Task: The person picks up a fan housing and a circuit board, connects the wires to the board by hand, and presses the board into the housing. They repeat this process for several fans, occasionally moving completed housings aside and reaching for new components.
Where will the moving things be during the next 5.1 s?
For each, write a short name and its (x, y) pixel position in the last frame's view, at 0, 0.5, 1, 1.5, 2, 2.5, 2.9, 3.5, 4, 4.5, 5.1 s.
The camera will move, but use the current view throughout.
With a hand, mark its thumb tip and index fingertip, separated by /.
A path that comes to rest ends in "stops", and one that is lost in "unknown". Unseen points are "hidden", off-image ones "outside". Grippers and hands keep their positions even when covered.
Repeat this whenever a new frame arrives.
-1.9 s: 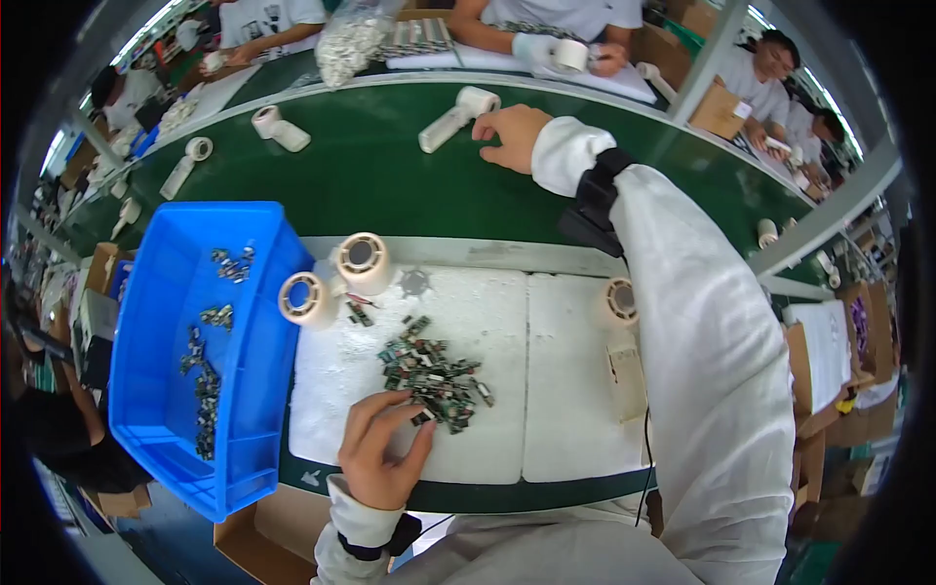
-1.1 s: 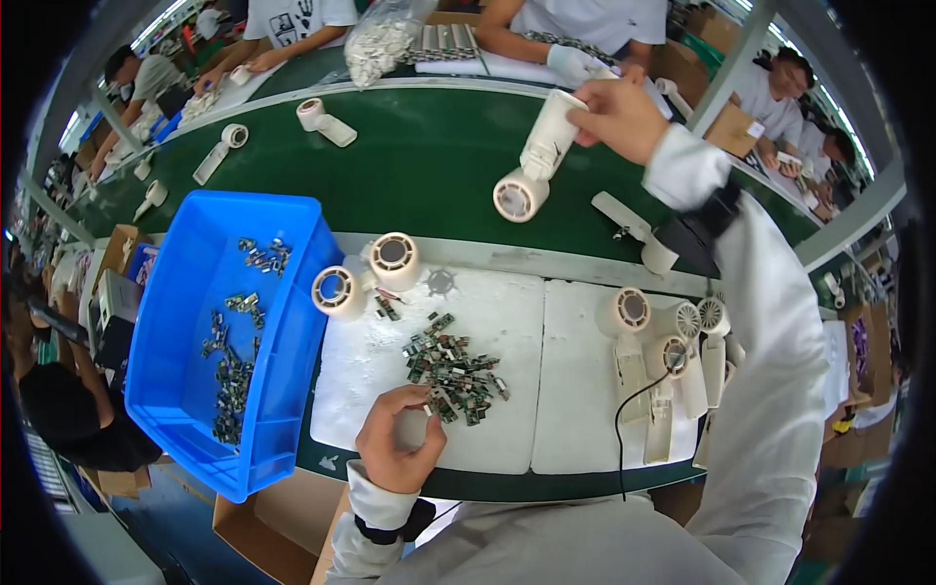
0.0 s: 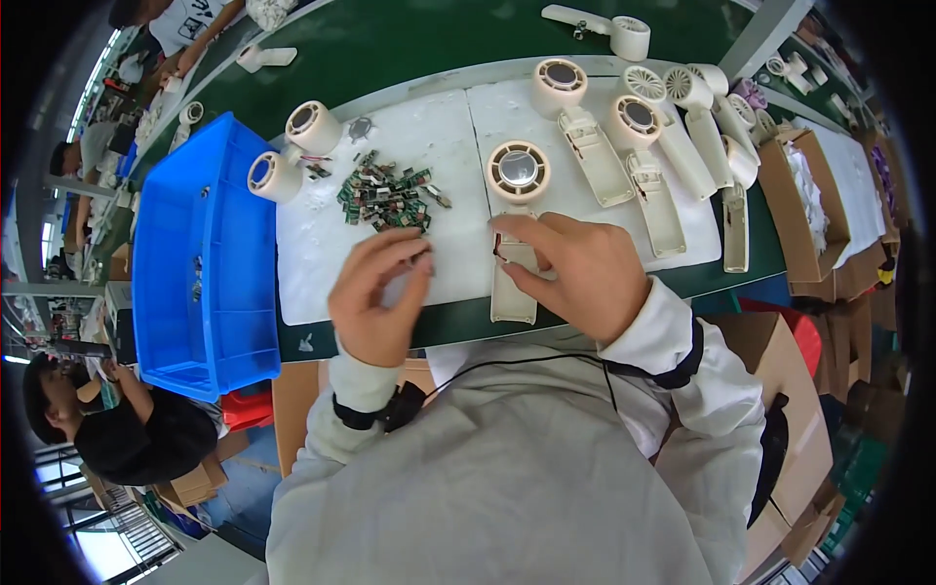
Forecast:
cream handheld fan housing: (515, 227) (532, 234) (557, 238) (560, 234) (572, 233) (568, 239) (565, 236) (564, 251) (557, 241) stops
small green circuit board: (421, 254) (479, 264) (494, 257) (477, 257) (495, 249) (497, 256) (495, 261) (501, 279) (500, 257) stops
left hand: (418, 266)/(411, 237) (478, 283)/(477, 251) (501, 276)/(496, 242) (494, 267)/(486, 242) (490, 260)/(495, 221) (481, 268)/(495, 238) (479, 275)/(494, 243) (485, 290)/(502, 263) (487, 272)/(497, 241) (481, 260)/(489, 230) (491, 266)/(501, 234)
right hand: (519, 261)/(520, 239) (520, 271)/(510, 253) (527, 268)/(526, 250) (523, 268)/(522, 251) (527, 262)/(528, 243) (524, 272)/(523, 254) (526, 272)/(519, 249) (528, 280)/(525, 261) (534, 268)/(521, 244) (529, 271)/(515, 250) (539, 270)/(538, 255)

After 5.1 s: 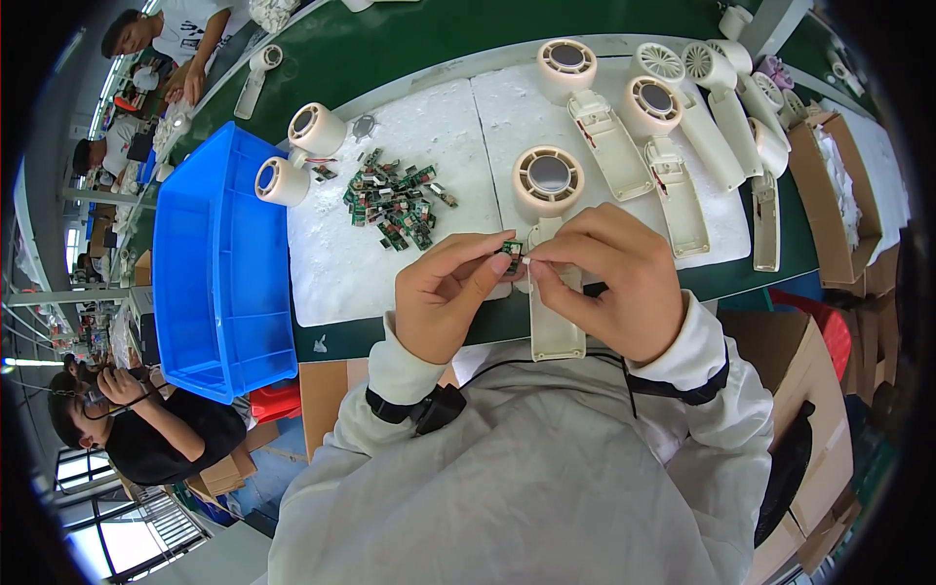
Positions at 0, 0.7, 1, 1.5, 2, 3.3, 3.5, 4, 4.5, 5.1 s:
cream handheld fan housing: (553, 246) (554, 246) (565, 236) (735, 207) outside outside stops
cream handheld fan housing: (592, 118) (592, 118) (592, 118) (592, 118) (592, 118) (544, 221) (539, 237) (561, 253) (583, 233) (588, 242)
small green circuit board: (512, 254) (516, 250) (511, 251) (484, 233) hidden hidden hidden hidden hidden hidden
small green circuit board: hidden hidden hidden hidden hidden hidden hidden hidden (435, 141) (536, 242)
left hand: (500, 269)/(510, 235) (500, 270)/(511, 235) (498, 272)/(506, 237) (510, 286)/(479, 199) outside (511, 242)/(487, 234) (504, 248)/(486, 238) (465, 203)/(451, 200) (440, 161)/(439, 131) (524, 255)/(533, 224)
right hand: (549, 274)/(546, 259) (544, 260)/(544, 249) (529, 266)/(531, 255) (516, 249)/(526, 249) (526, 248)/(552, 259) (540, 227)/(540, 204) (532, 246)/(526, 225) (535, 265)/(540, 256) (561, 247)/(561, 230) (566, 252)/(566, 238)

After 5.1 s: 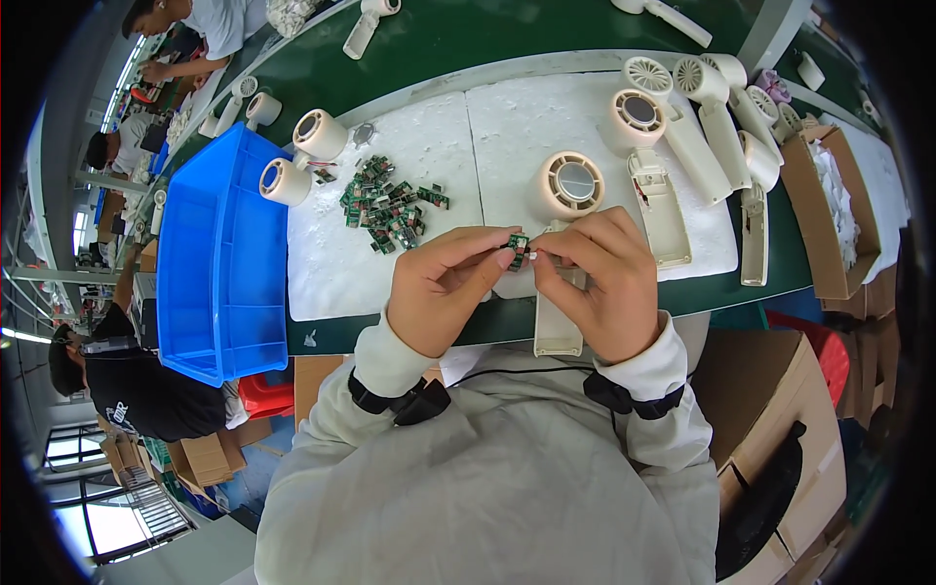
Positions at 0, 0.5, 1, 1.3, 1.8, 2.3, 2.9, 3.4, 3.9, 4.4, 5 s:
cream handheld fan housing: (563, 249) (562, 256) (561, 247) (552, 247) (553, 255) (526, 242) (514, 52) outside stops
cream handheld fan housing: (649, 174) (649, 174) (649, 174) (649, 174) (649, 174) (649, 174) (654, 178) (657, 180) (553, 236) (557, 249) (566, 248)
small green circuit board: (518, 249) (519, 259) (513, 240) (519, 238) (530, 245) (520, 235) (503, 66) hidden hidden hidden hidden
small green circuit board: hidden hidden hidden hidden hidden hidden hidden (406, 220) (486, 247) (504, 257) (498, 239)
left hand: (505, 261)/(516, 231) (504, 279)/(513, 247) (504, 261)/(509, 227) (506, 255)/(512, 223) (514, 262)/(522, 231) (506, 262)/(515, 226) (456, 257)/(447, 224) (409, 249)/(402, 217) (479, 265)/(490, 247) (494, 273)/(502, 242) (495, 255)/(498, 220)
right hand: (547, 259)/(545, 245) (533, 271)/(533, 255) (542, 265)/(533, 241) (561, 260)/(555, 242) (564, 259)/(559, 242) (537, 258)/(535, 237) (560, 162)/(542, 84) (630, 143)/(627, 97) (561, 249)/(556, 203) (547, 266)/(533, 248) (542, 251)/(547, 240)

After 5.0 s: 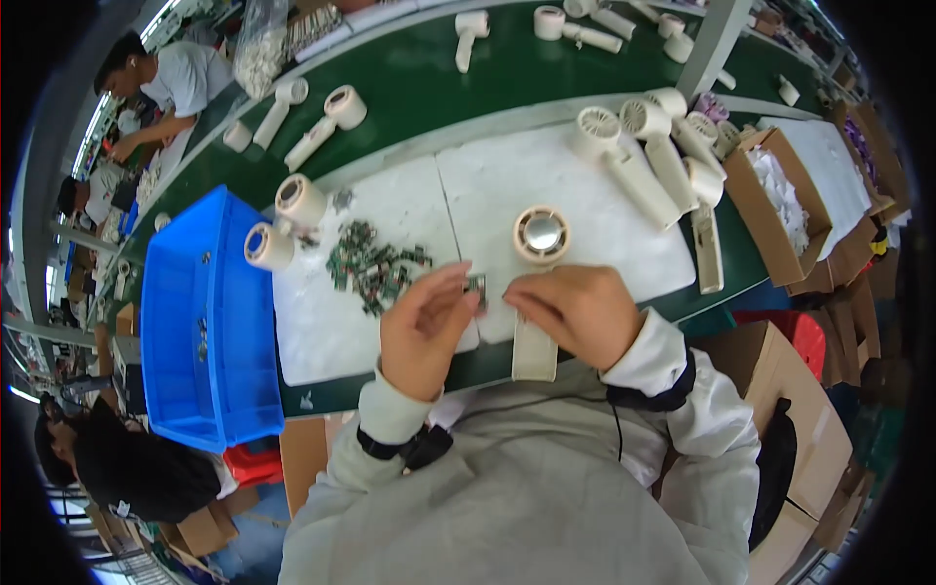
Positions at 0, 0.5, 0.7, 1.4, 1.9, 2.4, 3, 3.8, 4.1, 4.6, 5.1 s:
cream handheld fan housing: (537, 290) (534, 302) (536, 299) (535, 324) (523, 296) (529, 288) (526, 289) (530, 291) (524, 284) (567, 114) (593, 21)
small green circuit board: (475, 290) (498, 297) (499, 300) (507, 341) (495, 298) (488, 297) (491, 298) (503, 300) (501, 288) (543, 91) hidden
left hand: (475, 305)/(474, 273) (485, 317)/(493, 283) (485, 317)/(496, 285) (491, 346)/(507, 325) (488, 310)/(491, 281) (480, 304)/(488, 276) (486, 307)/(491, 279) (491, 321)/(495, 291) (488, 316)/(491, 280) (441, 280)/(435, 247) (469, 299)/(473, 277)
right hand: (517, 295)/(519, 285) (518, 311)/(516, 298) (519, 308)/(517, 298) (520, 345)/(521, 320) (531, 334)/(516, 318) (525, 300)/(516, 283) (520, 310)/(509, 294) (524, 302)/(541, 274) (515, 302)/(543, 281) (574, 92)/(572, 72) (593, 36)/(606, 22)

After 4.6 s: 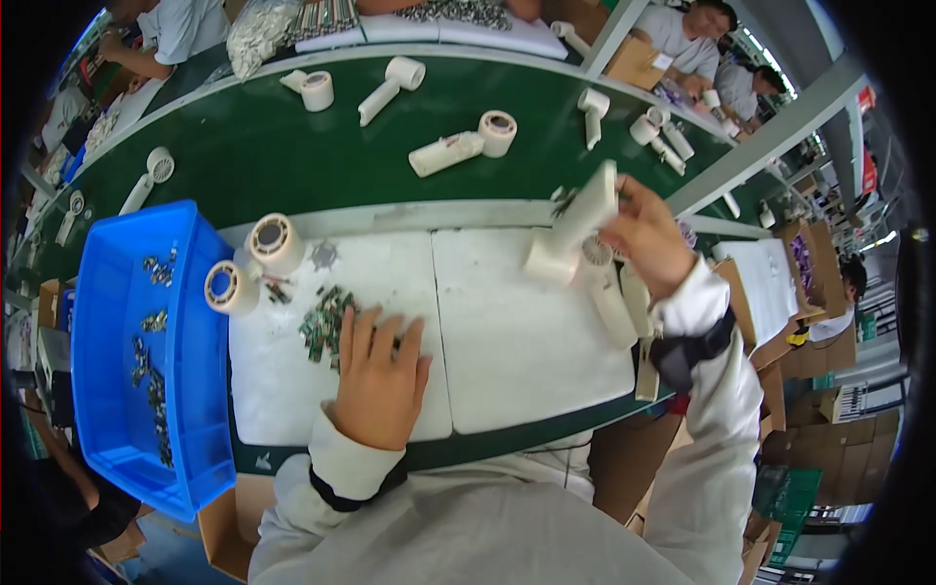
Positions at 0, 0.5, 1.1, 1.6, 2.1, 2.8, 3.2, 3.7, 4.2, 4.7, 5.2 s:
cream handheld fan housing: (573, 227) (602, 110) hidden hidden hidden hidden hidden hidden hidden hidden hidden
cream handheld fan housing: hidden hidden (647, 122) (560, 338) (526, 355) (520, 362) (517, 370) (510, 374) (508, 376) (512, 373) (514, 390)
small green circuit board: hidden (445, 366) (443, 384) (453, 379) (520, 417) (476, 391) (482, 380) (482, 380) (478, 400) (479, 384) (490, 408)
left hand: (420, 362)/(421, 330) (447, 386)/(458, 370) (449, 415)/(470, 375) (433, 402)/(457, 375) (498, 434)/(524, 420) (481, 410)/(482, 380) (484, 397)/(481, 365) (489, 393)/(486, 367) (486, 401)/(482, 382) (473, 398)/(479, 365) (476, 418)/(490, 398)
right hand: (591, 214)/(594, 191) (598, 126)/(614, 115) (653, 132)/(662, 114) (567, 414)/(565, 393) (525, 382)/(507, 361) (510, 379)/(504, 363) (512, 388)/(501, 376) (506, 395)/(498, 379) (502, 396)/(495, 382) (503, 389)/(499, 379) (508, 410)/(506, 398)

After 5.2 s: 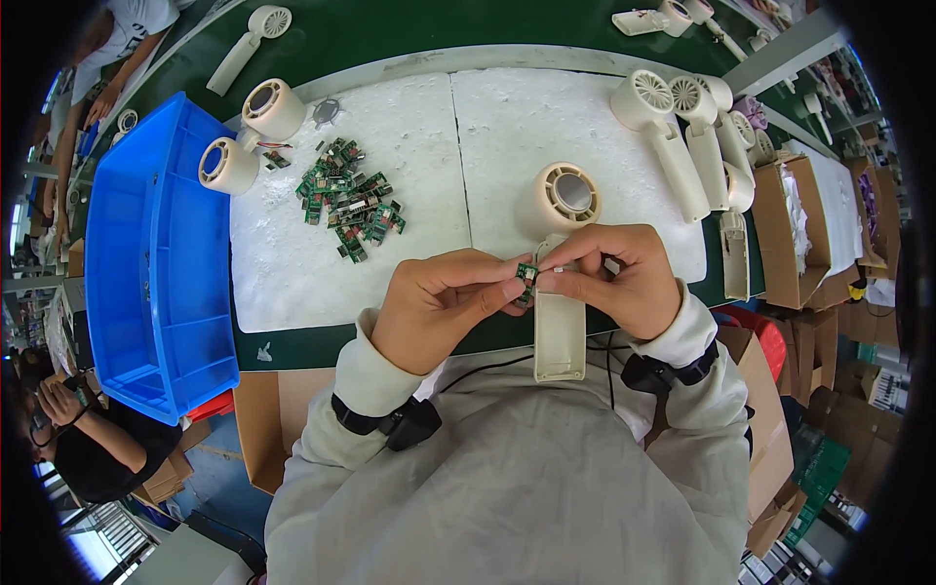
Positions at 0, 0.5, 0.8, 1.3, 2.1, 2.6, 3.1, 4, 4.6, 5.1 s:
cream handheld fan housing: (560, 266) (558, 254) (561, 256) (562, 250) (552, 230) outside outside outside outside hidden
cream handheld fan housing: (652, 20) (652, 20) (652, 20) (652, 20) (652, 20) (652, 20) (679, 2) outside (546, 223) (533, 227)
small green circuit board: (525, 281) (519, 262) (524, 265) (530, 263) (521, 241) hidden hidden hidden hidden hidden
small green circuit board: hidden hidden hidden hidden hidden (359, 276) (348, 276) (371, 290) (437, 274) (558, 324)
left hand: (506, 294)/(525, 267) (504, 276)/(517, 243) (507, 277)/(521, 244) (512, 284)/(523, 247) (461, 295)/(463, 255) (362, 303)/(347, 273) (354, 305)/(346, 282) (377, 305)/(367, 280) (434, 303)/(427, 271) (538, 333)/(559, 313)
right hand: (548, 285)/(546, 269) (553, 288)/(542, 267) (557, 294)/(545, 277) (556, 276)/(554, 256) (559, 235)/(554, 213) outside (676, 71)/(669, 47) (623, 66)/(602, 48) (550, 305)/(519, 278) (544, 263)/(510, 247)

